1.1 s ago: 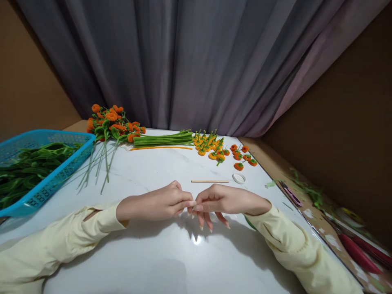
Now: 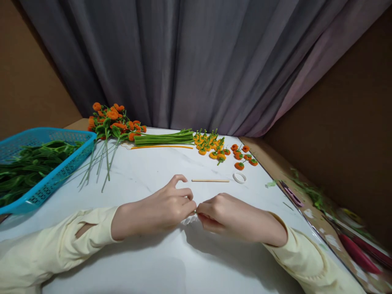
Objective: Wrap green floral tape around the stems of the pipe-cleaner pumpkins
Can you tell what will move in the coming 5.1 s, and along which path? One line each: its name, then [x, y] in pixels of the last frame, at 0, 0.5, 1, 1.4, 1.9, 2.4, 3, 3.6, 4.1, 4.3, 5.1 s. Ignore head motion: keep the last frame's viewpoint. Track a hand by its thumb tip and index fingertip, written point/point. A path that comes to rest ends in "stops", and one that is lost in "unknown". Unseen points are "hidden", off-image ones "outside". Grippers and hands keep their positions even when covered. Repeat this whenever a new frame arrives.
yellow pipe-cleaner pumpkin: hidden hidden hidden hidden [167, 216] [168, 218] [168, 221] [168, 221] [168, 220] [168, 221] [165, 232]
left hand: [190, 204]/[185, 215] [186, 203]/[186, 215] [190, 204]/[186, 216] [180, 204]/[183, 216] [193, 206]/[181, 229] [195, 212]/[186, 227] [194, 211]/[186, 228] [194, 215]/[190, 237] [191, 217]/[186, 233] [191, 216]/[186, 231] [193, 231]/[184, 248]
right hand: [203, 217]/[209, 226] [202, 216]/[208, 224] [201, 214]/[209, 221] [199, 210]/[205, 218] [204, 208]/[192, 198] [197, 213]/[203, 216] [194, 214]/[202, 212] [195, 221]/[203, 226] [196, 219]/[198, 226] [195, 220]/[193, 221] [200, 240]/[194, 241]

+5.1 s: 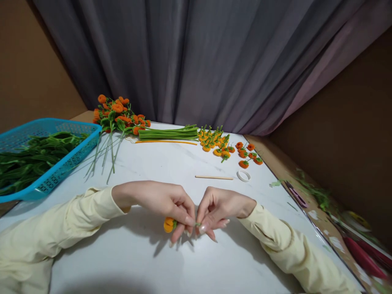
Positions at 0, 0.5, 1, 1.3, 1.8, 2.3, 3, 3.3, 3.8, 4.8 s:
left hand: [198, 225]/[188, 241] [192, 225]/[185, 241] [192, 220]/[186, 235] [192, 218]/[187, 231] [191, 219]/[186, 233] [191, 222]/[188, 238] [190, 223]/[186, 240] [192, 224]/[186, 241] [196, 217]/[187, 233] [187, 211]/[182, 223]
right hand: [205, 234]/[198, 235] [194, 239]/[190, 236] [198, 224]/[196, 234] [195, 233]/[196, 229] [197, 218]/[198, 230] [197, 220]/[195, 230] [204, 223]/[197, 235] [208, 223]/[197, 235] [202, 222]/[205, 229] [195, 218]/[200, 224]

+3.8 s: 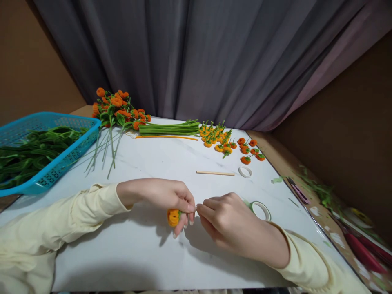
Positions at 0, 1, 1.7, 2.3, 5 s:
yellow pipe-cleaner pumpkin: [174, 217] hidden [173, 209] [174, 207] hidden
left hand: [198, 211]/[190, 227] [190, 205]/[184, 217] [194, 202]/[190, 217] [194, 199]/[188, 212] [247, 153]/[247, 151]
right hand: [204, 216]/[207, 223] [197, 212]/[202, 219] [198, 207]/[203, 212] [198, 199]/[200, 207] unknown

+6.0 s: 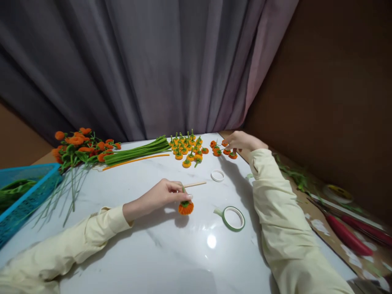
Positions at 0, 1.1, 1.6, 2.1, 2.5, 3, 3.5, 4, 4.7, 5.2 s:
orange pipe-cleaner pumpkin: [186, 207] [169, 199] [155, 191] [153, 200] [152, 199] [152, 205] hidden hidden [156, 216] [153, 219]
left hand: [193, 197]/[184, 205] [171, 198]/[176, 198] [163, 192]/[164, 197] [169, 194]/[167, 206] [164, 183]/[162, 201] [165, 195]/[163, 207] [164, 211]/[167, 217] [163, 205]/[165, 217] [165, 203]/[165, 217] [168, 201]/[165, 219]
right hand: [229, 148]/[225, 145] [174, 190]/[170, 187] [170, 187]/[169, 194] [167, 200]/[169, 202] [172, 185]/[169, 190] [175, 193]/[170, 187] [177, 208]/[173, 215] [180, 205]/[175, 214] [171, 206]/[171, 213] [173, 204]/[169, 214]

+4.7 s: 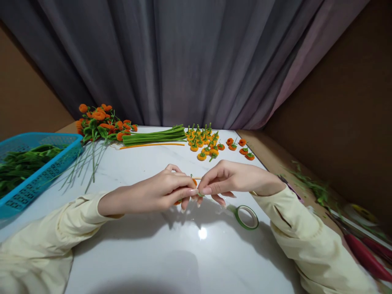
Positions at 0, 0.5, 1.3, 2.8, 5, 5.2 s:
orange pipe-cleaner pumpkin: [178, 201] [175, 203] [181, 202] [181, 226] [184, 209] [184, 207]
pink thread snips: [292, 189] [292, 189] [292, 189] [292, 189] hidden [275, 179]
left hand: [197, 191]/[194, 204] [200, 189]/[194, 205] [195, 194]/[193, 195] [196, 210]/[193, 226] [198, 201]/[199, 208] [199, 196]/[198, 205]
right hand: [203, 194]/[197, 201] [203, 193]/[196, 201] [210, 191]/[208, 198] [205, 187]/[201, 205] unknown

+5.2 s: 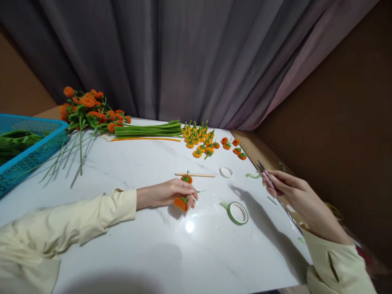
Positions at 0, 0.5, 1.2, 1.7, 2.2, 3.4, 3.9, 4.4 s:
orange pipe-cleaner pumpkin: [181, 203] [181, 195] [180, 196] [181, 198] stops
pink thread snips: [267, 178] [215, 185] [204, 187] [202, 187] [202, 187] [204, 185] [221, 173] [273, 171]
left hand: [197, 193]/[195, 201] [190, 182]/[188, 185] [190, 182]/[187, 186] [192, 184]/[186, 189] [193, 185]/[187, 192] [192, 186]/[185, 191] [191, 184]/[189, 189] [191, 187]/[189, 192]
right hand: [265, 174]/[262, 179] [213, 186]/[209, 194] [204, 188]/[213, 204] [202, 188]/[209, 204] [201, 188]/[199, 202] [204, 185]/[204, 200] [222, 172]/[222, 182] [277, 169]/[276, 171]

